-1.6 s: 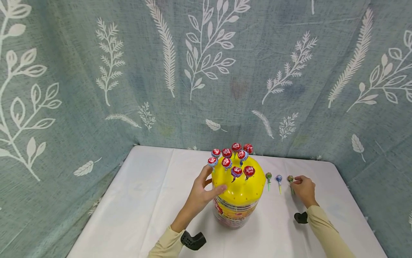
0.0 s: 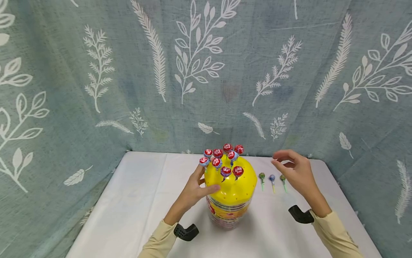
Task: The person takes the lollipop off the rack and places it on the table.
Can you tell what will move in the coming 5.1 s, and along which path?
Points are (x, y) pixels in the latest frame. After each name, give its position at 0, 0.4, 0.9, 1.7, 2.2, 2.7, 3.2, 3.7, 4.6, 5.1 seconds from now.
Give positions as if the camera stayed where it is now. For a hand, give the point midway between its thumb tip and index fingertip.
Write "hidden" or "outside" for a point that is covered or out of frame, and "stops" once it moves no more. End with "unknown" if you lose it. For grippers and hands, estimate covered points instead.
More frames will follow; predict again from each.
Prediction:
dark red lollipop with yellow stick: (238, 172) (238, 172) (238, 172) (240, 173) (242, 171) (251, 166) (263, 164) (271, 163) (283, 165) (288, 168)
right hand: (264, 158) (255, 161) (238, 169) (232, 174) (233, 172) (243, 168) (254, 166) (263, 166) (275, 167) (281, 170)

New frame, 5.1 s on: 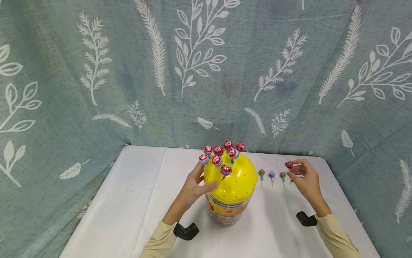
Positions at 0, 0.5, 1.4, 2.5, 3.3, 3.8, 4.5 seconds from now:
dark red lollipop with yellow stick: (289, 166) (293, 169) (292, 176) (294, 179) stops
right hand: (281, 167) (285, 170) (286, 178) (282, 169) (272, 157) (261, 152) (247, 149)

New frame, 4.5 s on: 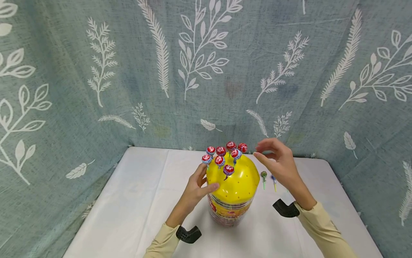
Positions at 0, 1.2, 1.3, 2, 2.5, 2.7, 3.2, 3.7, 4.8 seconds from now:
bright red lollipop with green stick: (243, 148) (246, 145) (247, 143) (260, 144) (266, 148) (268, 151) (273, 158) (271, 167) (262, 183)
right hand: (249, 149) (236, 145) (238, 143) (251, 145) (258, 151) (260, 153) (265, 161) (262, 169) (253, 184)

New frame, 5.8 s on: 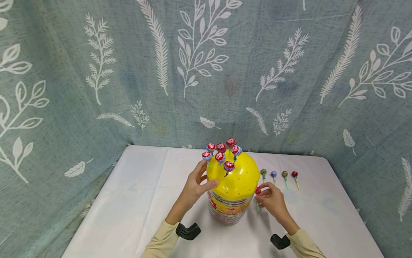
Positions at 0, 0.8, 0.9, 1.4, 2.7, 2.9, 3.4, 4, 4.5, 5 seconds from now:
bright red lollipop with green stick: (258, 191) (254, 199) stops
blue and red lollipop with green stick: (236, 150) (236, 150) (236, 150) (236, 150) (236, 150) (236, 150) (236, 150) (236, 150) (236, 151) (248, 147)
right hand: (249, 192) (245, 198) (245, 198) (247, 194) (264, 165) (264, 162) (257, 157) (235, 154) (230, 152) (242, 148)

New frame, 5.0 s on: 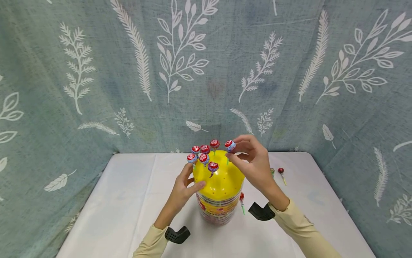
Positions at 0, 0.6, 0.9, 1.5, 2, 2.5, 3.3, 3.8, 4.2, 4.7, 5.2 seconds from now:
blue and red lollipop with green stick: (230, 147) (245, 154) (250, 156) (256, 170) (256, 179) (254, 189) (252, 196) stops
right hand: (223, 149) (238, 156) (243, 160) (248, 173) (248, 181) (246, 190) (245, 196) (246, 183) (245, 172) (239, 160) (222, 148)

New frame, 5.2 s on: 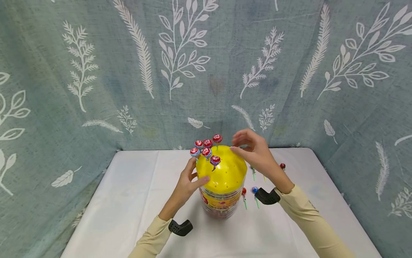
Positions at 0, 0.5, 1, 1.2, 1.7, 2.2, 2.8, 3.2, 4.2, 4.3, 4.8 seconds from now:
dark red lollipop with green stick: (218, 139) (217, 139) (217, 139) (217, 139) (222, 134) (236, 141) (252, 154) (258, 162) (264, 179) (265, 180) (265, 184)
right hand: (224, 143) (209, 140) (209, 140) (208, 140) (215, 136) (229, 143) (245, 158) (250, 165) (257, 182) (257, 183) (257, 186)

